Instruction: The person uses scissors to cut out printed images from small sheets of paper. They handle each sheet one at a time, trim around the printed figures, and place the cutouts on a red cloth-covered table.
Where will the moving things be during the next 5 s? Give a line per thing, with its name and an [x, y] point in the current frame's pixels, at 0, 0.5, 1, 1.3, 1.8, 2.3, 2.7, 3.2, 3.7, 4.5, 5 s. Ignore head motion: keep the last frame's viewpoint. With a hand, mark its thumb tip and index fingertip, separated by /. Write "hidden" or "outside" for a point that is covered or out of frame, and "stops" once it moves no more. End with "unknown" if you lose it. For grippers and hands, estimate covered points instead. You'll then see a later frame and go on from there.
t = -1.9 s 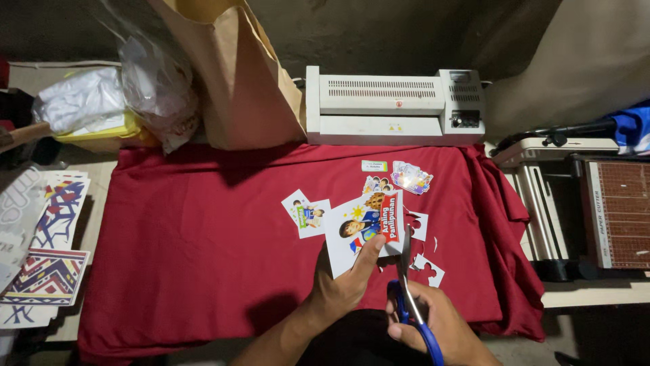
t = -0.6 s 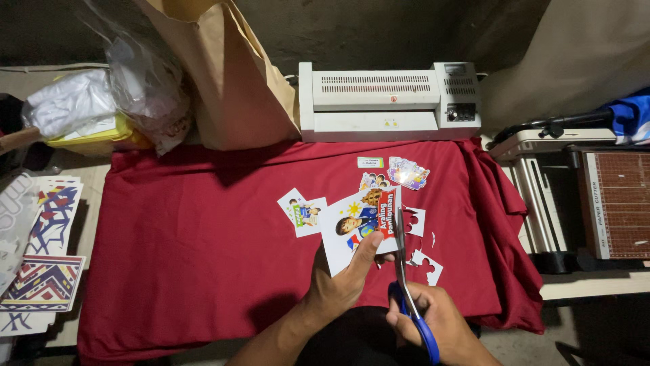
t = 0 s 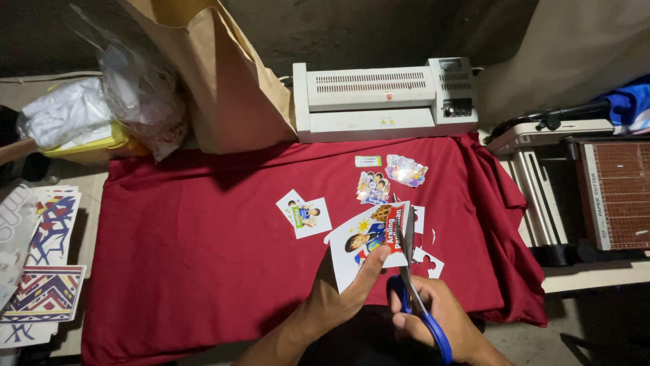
blue-handled scissors: [406, 274] [411, 275] [415, 277] [414, 277] [415, 275] [410, 267] [415, 247] [403, 270] [399, 282] stops
Araling Panlipunan printed sheet: [368, 241] [375, 246] [376, 254] [376, 255] [381, 255] [361, 237] [378, 241] [353, 221] [364, 218] [365, 218] [369, 226]
left hand: [381, 263]/[387, 243] [386, 266]/[392, 249] [391, 271]/[395, 262] [392, 273]/[396, 259] [395, 272]/[398, 264] [369, 250]/[366, 236] [366, 251]/[369, 243] [353, 235]/[358, 226] [363, 233]/[366, 221] [365, 234]/[366, 224] [371, 242]/[372, 230]
right hand: [395, 320]/[400, 313] [395, 319]/[398, 310] [396, 315]/[398, 305] [393, 315]/[399, 310] [396, 308]/[400, 304] [409, 308]/[391, 299] [398, 282]/[388, 277] [391, 317]/[388, 301] [390, 330]/[394, 316] [394, 324]/[400, 320] [395, 326]/[399, 316]

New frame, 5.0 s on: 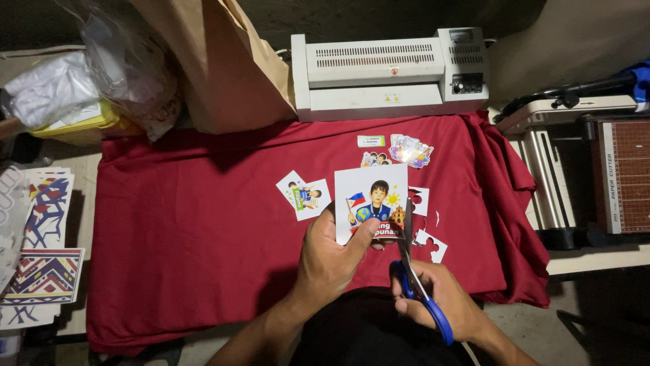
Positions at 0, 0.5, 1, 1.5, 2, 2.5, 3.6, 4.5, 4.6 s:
blue-handled scissors: [407, 262] [414, 261] [415, 262] [415, 261] [418, 263] [430, 257] [399, 265] [406, 265] [407, 266]
Araling Panlipunan printed sheet: [372, 204] [373, 210] [372, 219] [373, 227] [371, 225] [374, 224] [370, 204] [373, 208] [374, 208]
left hand: [374, 221]/[376, 209] [377, 235]/[387, 246] [383, 241]/[392, 253] [388, 249]/[396, 255] [382, 249]/[388, 254] [379, 253]/[378, 266] [375, 235]/[380, 229] [376, 238]/[382, 231] [377, 239]/[383, 233]
right hand: [397, 306]/[401, 295] [401, 303]/[403, 295] [399, 302]/[403, 294] [400, 303]/[400, 290] [408, 305]/[412, 298] [423, 303]/[412, 290] [385, 309]/[387, 293] [399, 310]/[402, 301] [404, 310]/[408, 303]

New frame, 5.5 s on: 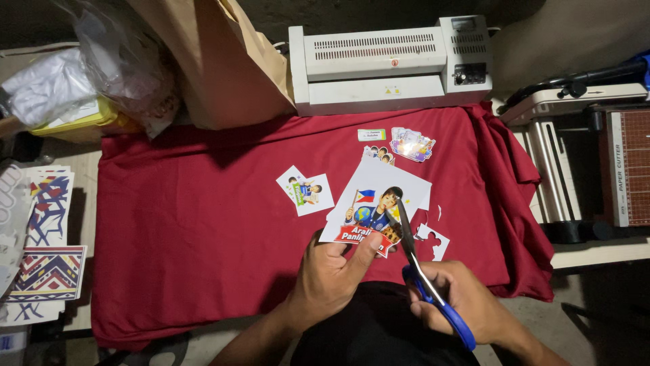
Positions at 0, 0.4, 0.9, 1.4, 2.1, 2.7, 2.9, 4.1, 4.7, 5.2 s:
blue-handled scissors: [414, 264] [411, 268] [414, 268] [419, 268] [420, 270] [427, 274] [425, 276] [437, 277] stops
Araling Panlipunan printed sheet: [374, 206] [379, 216] [380, 218] [378, 218] [387, 239] [391, 248] [394, 251] [385, 259] [400, 261] [390, 265]
left hand: [376, 238]/[384, 234] [383, 244]/[389, 236] [383, 247]/[390, 237] [377, 251]/[384, 244] [393, 237]/[380, 253] [395, 246]/[402, 251] [397, 249]/[405, 259] [392, 256]/[380, 277] [405, 261]/[411, 271] [399, 266]/[394, 276]
right hand: [420, 313]/[423, 308] [405, 314]/[407, 301] [408, 313]/[414, 306] [416, 314]/[424, 309] [414, 319]/[412, 301] [410, 316]/[407, 300] [406, 315]/[403, 300] [448, 325]/[447, 314] [419, 324]/[414, 306] [441, 332]/[443, 318]

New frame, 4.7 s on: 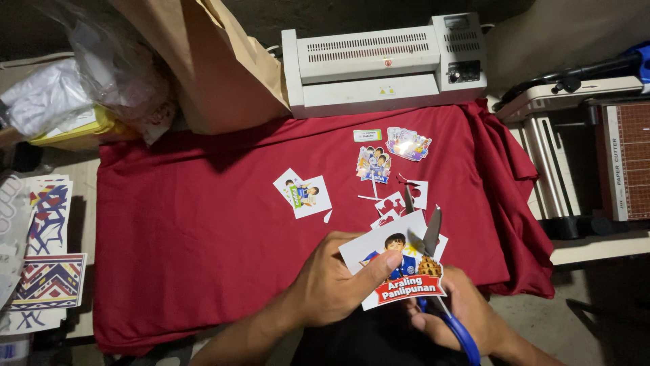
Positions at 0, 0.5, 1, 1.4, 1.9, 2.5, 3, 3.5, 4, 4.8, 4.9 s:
blue-handled scissors: [431, 280] [433, 280] [436, 278] [438, 278] [434, 280] [434, 283] [432, 278] [433, 277] [437, 277] [446, 276] [445, 271]
Araling Panlipunan printed sheet: [391, 259] [381, 263] [379, 262] [381, 263] [384, 267] [395, 265] [406, 270] [411, 270] [413, 268] [392, 276] [396, 256]
left hand: [396, 259]/[402, 269] [389, 264]/[386, 275] [382, 253]/[376, 263] [384, 254]/[344, 270] [388, 254]/[392, 263] [394, 254]/[400, 264] [401, 263]/[411, 271] [406, 264]/[416, 268] [409, 264]/[418, 268] [393, 261]/[382, 278] [383, 255]/[387, 262]
right hand: [415, 322]/[410, 305] [436, 330]/[439, 316] [463, 333]/[469, 322] [470, 329]/[470, 318] [443, 335]/[440, 316] [423, 329]/[421, 314] [417, 320]/[405, 294] [417, 313]/[410, 288] [423, 315]/[411, 288] [457, 324]/[460, 319] [447, 316]/[448, 307]

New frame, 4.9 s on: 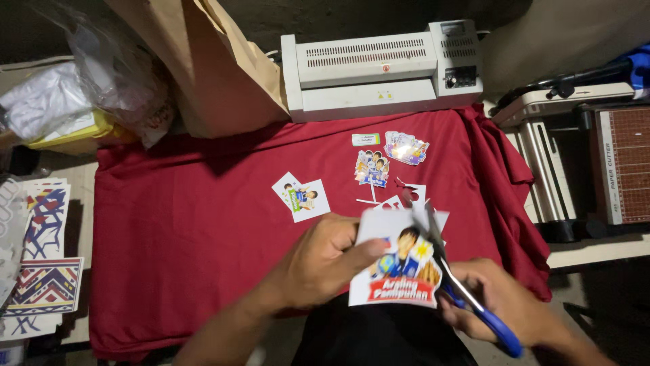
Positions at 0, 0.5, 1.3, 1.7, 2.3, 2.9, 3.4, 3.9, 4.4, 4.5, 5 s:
blue-handled scissors: [445, 272] [423, 268] [425, 269] [433, 277] [435, 280] [434, 284] [431, 282] [428, 282] [427, 279] [425, 278] [429, 274]
Araling Panlipunan printed sheet: [397, 257] [384, 231] [390, 235] [394, 220] [409, 220] [411, 222] [412, 227] [413, 224] [403, 229] [399, 232] [401, 242]
left hand: [385, 256]/[388, 263] [387, 243]/[403, 244] [398, 249]/[410, 253] [387, 235]/[391, 238] [385, 222]/[381, 233] [385, 223]/[367, 235] [388, 215]/[350, 235] [391, 225]/[382, 233] [383, 231]/[387, 237] [380, 225]/[388, 224] [389, 252]/[397, 262]
right hand: [448, 317]/[448, 309] [407, 309]/[409, 297] [410, 311]/[411, 298] [429, 324]/[436, 312] [443, 329]/[450, 318] [440, 333]/[446, 325] [449, 339]/[454, 326] [436, 339]/[439, 322] [430, 334]/[433, 320] [430, 334]/[432, 318] [414, 318]/[414, 304]

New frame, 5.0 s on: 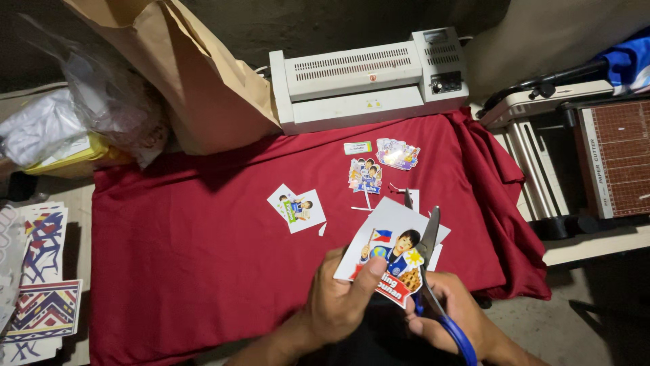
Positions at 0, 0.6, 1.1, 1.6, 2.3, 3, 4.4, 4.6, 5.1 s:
blue-handled scissors: [424, 281] [423, 279] [427, 280] [435, 280] [443, 280] [400, 272] [422, 281] stops
Araling Panlipunan printed sheet: [392, 251] [394, 255] [391, 256] [386, 258] [379, 264] [372, 233] [377, 243] [376, 243] [386, 246]
left hand: [380, 261]/[389, 271] [383, 269]/[397, 269] [375, 266]/[385, 275] [370, 265]/[376, 276] [364, 267]/[360, 281] [370, 249]/[379, 245] [371, 257]/[360, 279] [372, 258]/[360, 281] [380, 263]/[373, 283]
right hand: [411, 326]/[410, 312] [402, 318]/[394, 299] [417, 319]/[419, 314] [434, 325]/[445, 320] [460, 329]/[464, 319] [389, 316]/[392, 303] [435, 332]/[448, 320] [442, 334]/[453, 324] [436, 338]/[440, 322]

